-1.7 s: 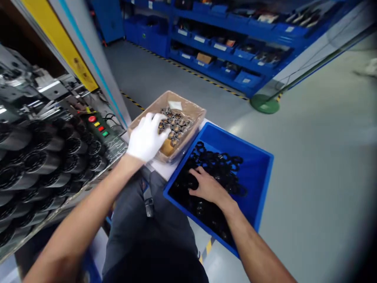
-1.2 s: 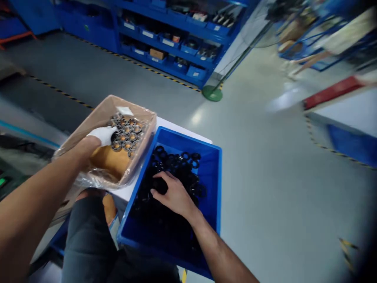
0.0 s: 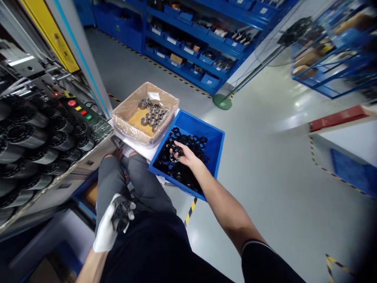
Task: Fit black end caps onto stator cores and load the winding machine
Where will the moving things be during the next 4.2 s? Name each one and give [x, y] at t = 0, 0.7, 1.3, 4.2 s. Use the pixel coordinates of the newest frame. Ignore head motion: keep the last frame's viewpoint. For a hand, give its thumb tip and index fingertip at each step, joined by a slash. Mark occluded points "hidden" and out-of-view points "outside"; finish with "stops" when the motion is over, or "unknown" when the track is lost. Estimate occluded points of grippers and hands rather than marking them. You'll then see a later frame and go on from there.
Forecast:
pair of steel stator cores: [122, 213] [126, 195] [126, 191] [113, 188]
handful of black end caps: [176, 153] [146, 182] [141, 183] [132, 196]
left hand: [115, 200]/[123, 194] [109, 180]/[130, 173] [119, 182]/[133, 174] [98, 179]/[115, 173]
right hand: [172, 138]/[170, 144] [132, 194]/[129, 175] [129, 195]/[124, 178] [122, 205]/[121, 183]

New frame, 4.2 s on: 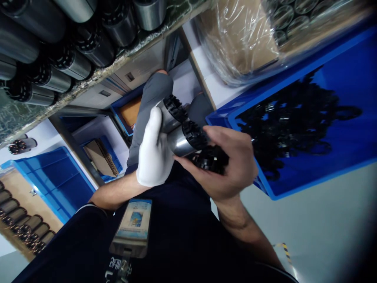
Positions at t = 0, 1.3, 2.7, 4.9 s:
pair of steel stator cores: [178, 128] [176, 158] [180, 157] [176, 140]
handful of black end caps: [211, 158] [214, 165] [221, 167] [205, 167]
left hand: [162, 101]/[186, 102] [195, 157]/[182, 138] [179, 150]/[188, 133] [168, 114]/[182, 118]
right hand: [177, 154]/[206, 130] [200, 167]/[202, 155] [186, 162]/[201, 144] [178, 162]/[184, 149]

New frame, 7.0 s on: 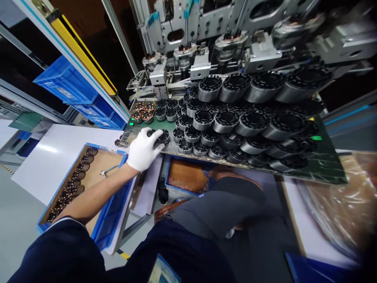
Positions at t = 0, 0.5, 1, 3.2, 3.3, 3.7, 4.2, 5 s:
pair of steel stator cores: [159, 138] [164, 127] hidden hidden hidden hidden hidden hidden
left hand: [160, 143]/[159, 131] [167, 130]/[168, 123] [197, 151]/[200, 135] [317, 266]/[331, 276] [312, 267]/[328, 277] outside outside/[305, 264] [298, 241]/[320, 266]

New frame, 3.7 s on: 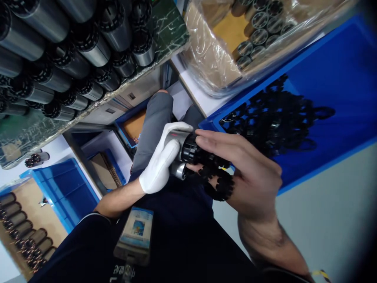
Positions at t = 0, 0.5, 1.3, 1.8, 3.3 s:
pair of steel stator cores: [180, 155] [174, 150] [176, 145] [176, 146] [170, 148]
handful of black end caps: [215, 177] [216, 171] [205, 167] [196, 168] [209, 154]
left hand: [171, 140]/[189, 130] [185, 141]/[180, 129] [161, 119]/[182, 123] [164, 118]/[181, 120] [155, 124]/[175, 134]
right hand: [192, 163]/[198, 139] [196, 155]/[194, 142] [192, 151]/[184, 152] [183, 151]/[177, 157] [201, 147]/[201, 129]

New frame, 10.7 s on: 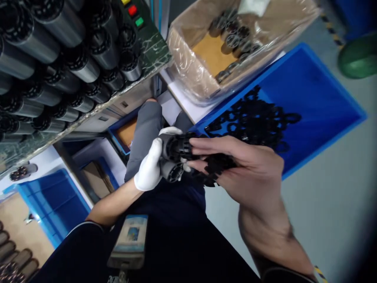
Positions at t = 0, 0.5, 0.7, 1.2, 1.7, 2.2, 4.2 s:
pair of steel stator cores: [170, 158] [166, 155] [168, 153] [171, 150] [203, 137] [186, 148] hidden
handful of black end caps: [214, 167] [195, 167] [195, 168] [202, 168] [253, 132] [247, 145] [185, 162]
left hand: [158, 134]/[179, 133] [162, 147]/[177, 134] [164, 151]/[175, 135] [173, 160]/[177, 133] [220, 135]/[212, 130] [180, 130]/[191, 130] unknown
right hand: [187, 165]/[195, 142] [175, 165]/[185, 143] [174, 165]/[186, 140] [178, 163]/[190, 143] [237, 130]/[242, 116] [226, 144]/[245, 124] [166, 164]/[170, 150]

